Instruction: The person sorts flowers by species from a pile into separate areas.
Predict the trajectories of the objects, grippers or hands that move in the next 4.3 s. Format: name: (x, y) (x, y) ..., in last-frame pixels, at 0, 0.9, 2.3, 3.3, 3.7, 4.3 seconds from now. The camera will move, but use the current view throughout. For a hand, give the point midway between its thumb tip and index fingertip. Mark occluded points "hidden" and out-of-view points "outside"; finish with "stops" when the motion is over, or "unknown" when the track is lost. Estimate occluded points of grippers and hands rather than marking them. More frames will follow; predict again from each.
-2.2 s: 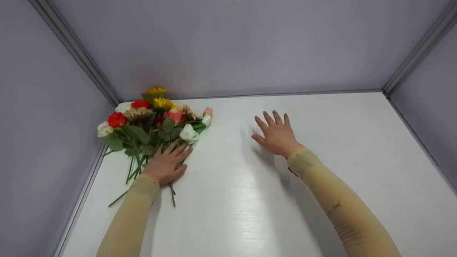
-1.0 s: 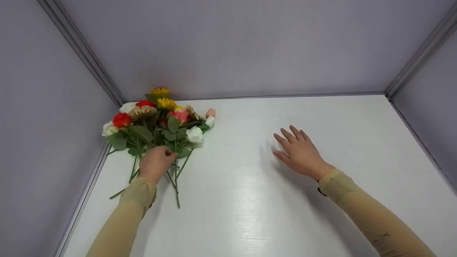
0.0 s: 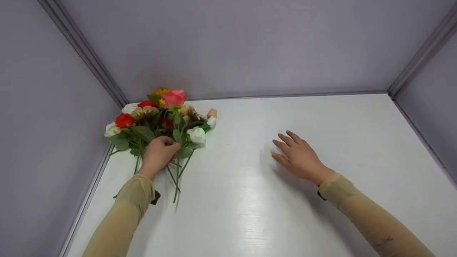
pink rose: (177, 126) (255, 118) (320, 106) (375, 125) stops
left hand: (181, 144) (258, 130) (284, 154) (299, 177) (298, 177) (294, 174)
right hand: (274, 148) (260, 152) (324, 135) (382, 147) stops

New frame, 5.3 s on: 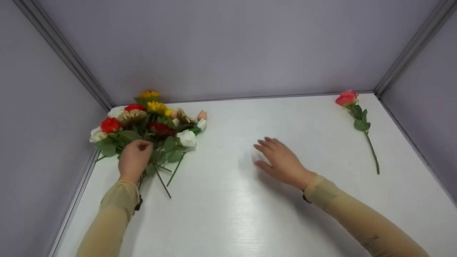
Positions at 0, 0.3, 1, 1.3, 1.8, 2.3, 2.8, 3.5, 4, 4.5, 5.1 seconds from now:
beige sunflower: (134, 139) (134, 139) (135, 141) (137, 132) (193, 117) (238, 112) (244, 116) (252, 118) (307, 115) (312, 123) (308, 124)
left hand: (156, 144) (148, 153) (146, 154) (145, 143) (197, 130) (241, 124) (246, 123) (252, 126) (273, 156) (281, 164) (279, 165)
right hand: (256, 152) (219, 173) (217, 177) (225, 173) (241, 161) (247, 154) (249, 156) (261, 148) (309, 139) (316, 143) (312, 144)

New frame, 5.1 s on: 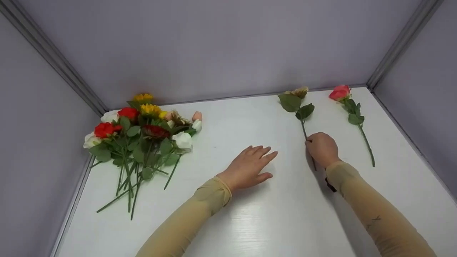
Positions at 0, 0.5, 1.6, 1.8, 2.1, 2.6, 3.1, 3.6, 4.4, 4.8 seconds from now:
white rose: (166, 156) (166, 156) (166, 156) (166, 156) (166, 156) (164, 161) (172, 157) (213, 133) (243, 130) (241, 131)
right hand: (307, 140) (306, 139) (285, 133) (260, 145) (225, 171) (211, 187) (223, 179) (232, 166) (243, 160) (241, 162)

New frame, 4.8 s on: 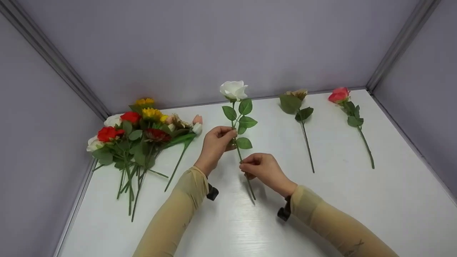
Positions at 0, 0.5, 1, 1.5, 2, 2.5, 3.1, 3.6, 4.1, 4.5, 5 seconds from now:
white rose: (236, 133) (237, 133) (241, 132) (306, 107) (339, 119) (341, 125) stops
left hand: (236, 130) (237, 130) (242, 130) (279, 151) (304, 179) (305, 180) (303, 181) (292, 178) (194, 149) (150, 159) (148, 165)
right hand: (240, 164) (242, 162) (248, 161) (310, 134) (346, 137) (349, 140) (350, 142) (348, 139) (297, 133) (214, 175) (189, 195)

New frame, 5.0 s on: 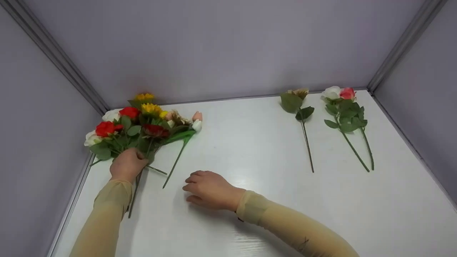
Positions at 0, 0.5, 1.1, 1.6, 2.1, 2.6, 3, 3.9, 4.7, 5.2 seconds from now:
dark red sunflower: (148, 151) (148, 148) (190, 129) (241, 125) (244, 126) (243, 125) (255, 119) (290, 126) stops
left hand: (146, 161) (146, 153) (191, 130) (238, 120) (246, 134) (246, 134) (253, 138) (284, 175) unknown
right hand: (188, 193) (198, 189) (217, 168) (239, 161) (242, 162) (246, 155) (261, 147) (298, 140) (296, 142) (295, 144)

